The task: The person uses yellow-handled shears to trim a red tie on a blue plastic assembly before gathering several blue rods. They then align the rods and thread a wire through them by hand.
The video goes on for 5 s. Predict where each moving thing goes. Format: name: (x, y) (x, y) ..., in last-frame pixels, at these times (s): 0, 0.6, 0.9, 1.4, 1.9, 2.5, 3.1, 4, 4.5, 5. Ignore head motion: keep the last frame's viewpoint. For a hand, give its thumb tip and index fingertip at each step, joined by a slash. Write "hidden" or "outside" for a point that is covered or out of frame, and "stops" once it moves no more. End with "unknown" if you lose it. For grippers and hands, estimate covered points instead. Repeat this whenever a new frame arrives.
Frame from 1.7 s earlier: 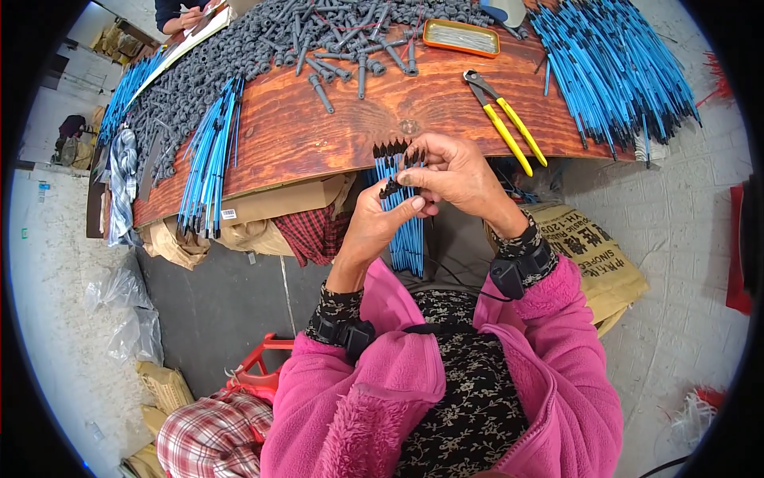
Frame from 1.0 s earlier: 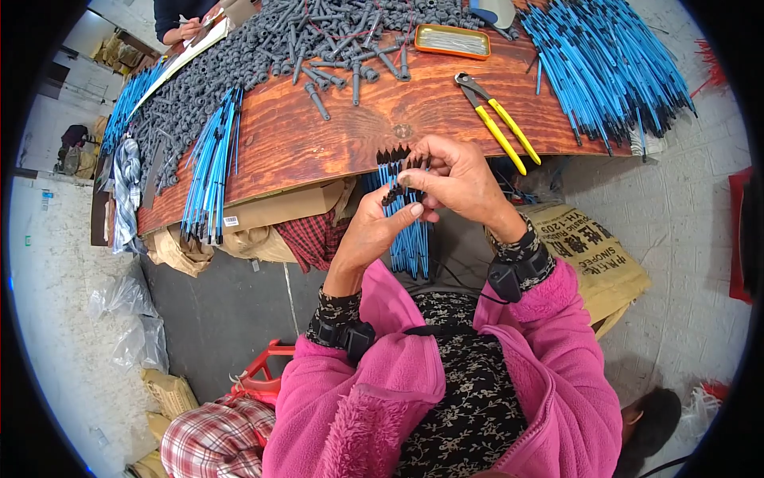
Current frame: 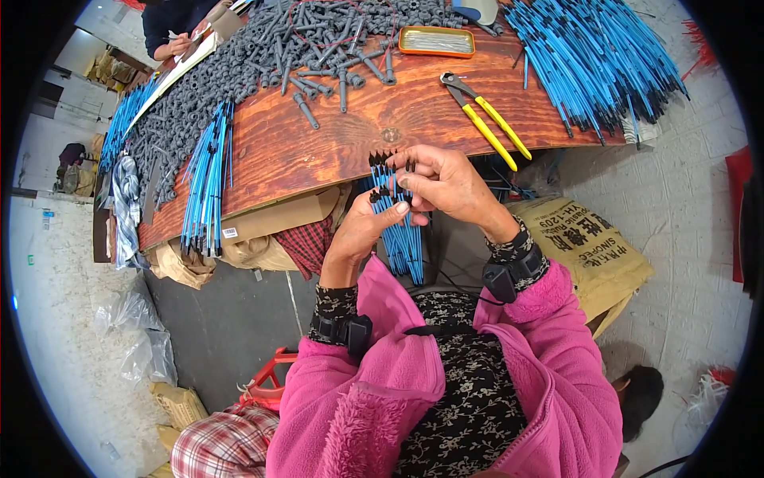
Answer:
bundle of blue rods with black tips: (396, 217) (393, 217) (395, 216) (393, 215) (391, 216) (398, 217) (397, 217) (395, 217) (395, 221) (347, 174)
left hand: (408, 204)/(415, 191) (403, 202)/(410, 183) (404, 203)/(411, 187) (403, 202)/(408, 188) (401, 202)/(406, 193) (410, 203)/(415, 198) (407, 204)/(412, 200) (407, 203)/(412, 197) (403, 208)/(410, 202) (349, 175)/(363, 148)
right hand: (403, 182)/(394, 171) (402, 177)/(398, 165) (403, 177)/(406, 172) (403, 173)/(403, 174) (401, 173)/(396, 169) (397, 179)/(394, 172) (395, 180)/(397, 182) (390, 176)/(393, 180) (406, 164)/(397, 156) (374, 232)/(358, 200)

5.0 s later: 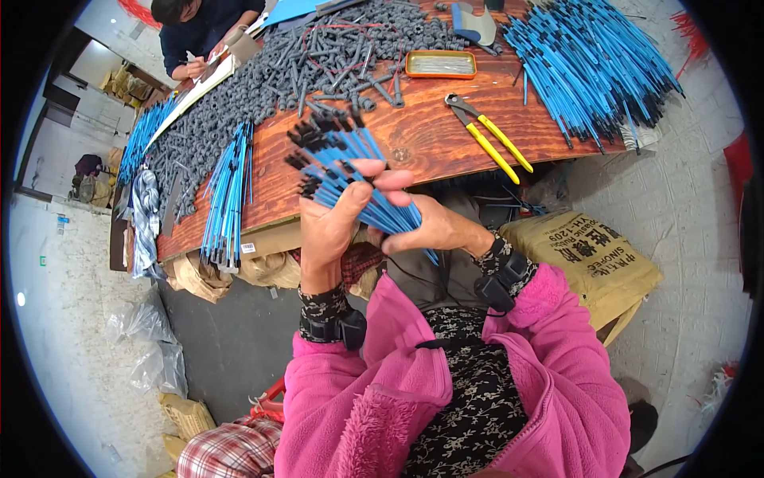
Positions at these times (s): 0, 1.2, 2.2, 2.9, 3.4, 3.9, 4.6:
bundle of blue rods with black tips: (362, 189) (363, 93) (400, 240) stops
yellow-handled shears: (483, 131) (483, 131) (483, 131) (483, 131) (483, 131) (470, 127) (464, 104)
left hand: (363, 188)/(376, 165) (373, 82)/(382, 58) (406, 213)/(411, 202) (405, 215)/(410, 204) (407, 214)/(414, 202) (412, 217)/(419, 206) (409, 223)/(416, 212)
right hand: (387, 243)/(373, 215) (374, 158)/(361, 130) (397, 282)/(387, 273) (404, 286)/(397, 275) (442, 239)/(444, 223) (488, 145)/(489, 125) (452, 65)/(456, 62)

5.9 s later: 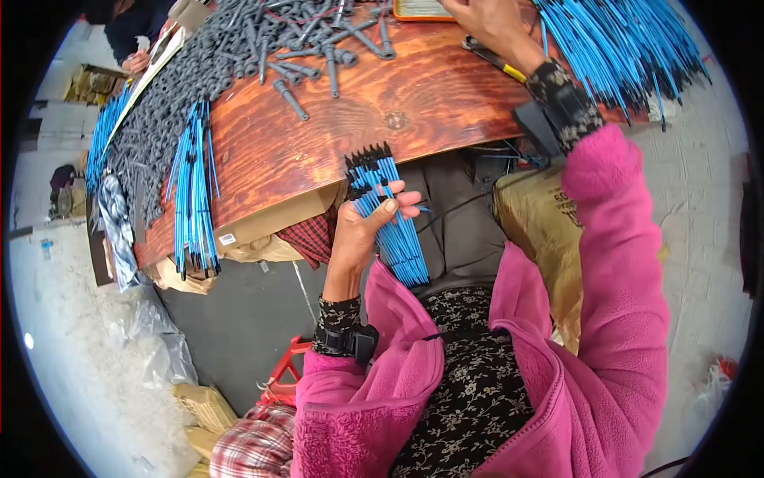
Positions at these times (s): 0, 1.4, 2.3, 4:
right hand: outside (417, 149)/(397, 148) (414, 149)/(394, 148) (408, 151)/(382, 148)

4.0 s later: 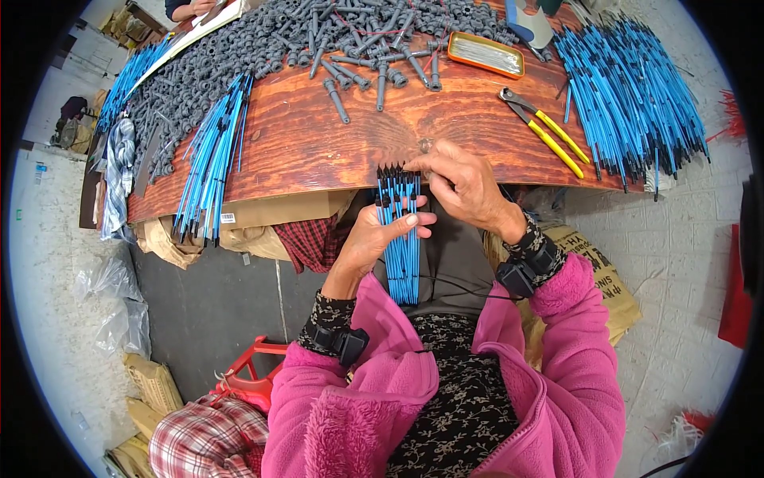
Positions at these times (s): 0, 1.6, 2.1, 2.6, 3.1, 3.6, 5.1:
thin metal wire: (412, 174) (408, 173) (404, 174) (404, 175) (403, 174) (399, 174) (390, 175)
right hand: (435, 175)/(415, 166) (433, 174)/(414, 165) (431, 173)/(404, 164) (431, 173)/(407, 168) (429, 169)/(406, 167) (427, 169)/(407, 167) (412, 176)/(394, 171)

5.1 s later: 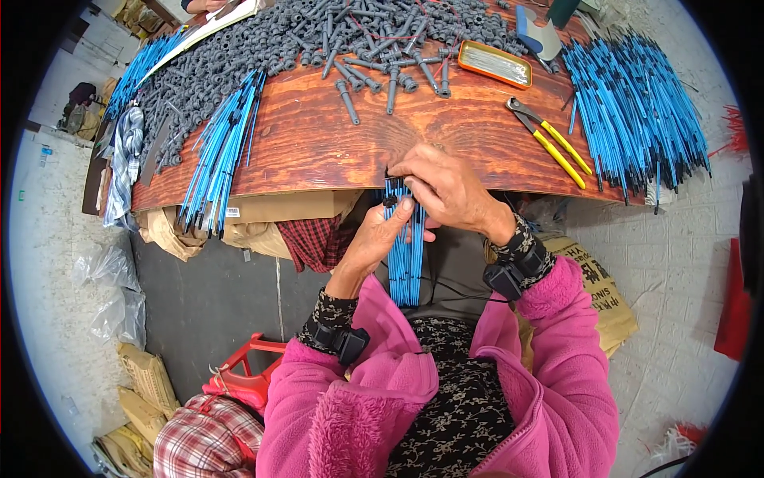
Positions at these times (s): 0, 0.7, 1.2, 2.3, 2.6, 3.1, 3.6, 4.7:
thin metal wire: (398, 177) (407, 179) (407, 181) (419, 180) (409, 182) (397, 183) stops
left hand: (409, 198)/(426, 208) (418, 220)/(424, 212) (421, 223)/(427, 215) (429, 224)/(435, 216) (423, 224)/(428, 215) (414, 224)/(419, 216) stops
right hand: (419, 179)/(401, 173) (451, 170)/(438, 163) (440, 149)/(412, 146) (417, 166)/(409, 162) (445, 115)/(443, 107) (497, 58)/(498, 57) (502, 49)/(505, 45) (440, 178)/(428, 169)

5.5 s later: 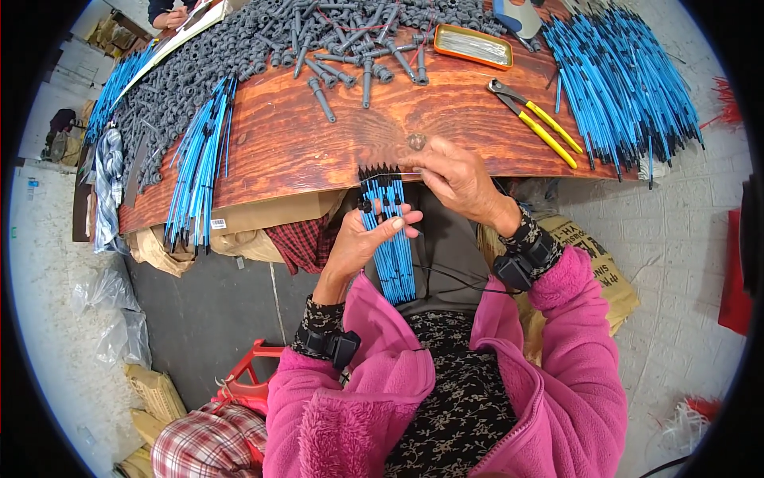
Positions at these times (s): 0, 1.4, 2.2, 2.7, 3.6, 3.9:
left hand: (400, 219)/(405, 207) (405, 226)/(411, 215) (409, 222)/(412, 206) (409, 219)/(412, 203) (413, 228)/(418, 211) (414, 229)/(418, 211)
right hand: (425, 173)/(409, 162) (428, 177)/(410, 167) (418, 173)/(407, 162) (414, 171)/(407, 162) (410, 174)/(402, 166) (409, 175)/(402, 170)

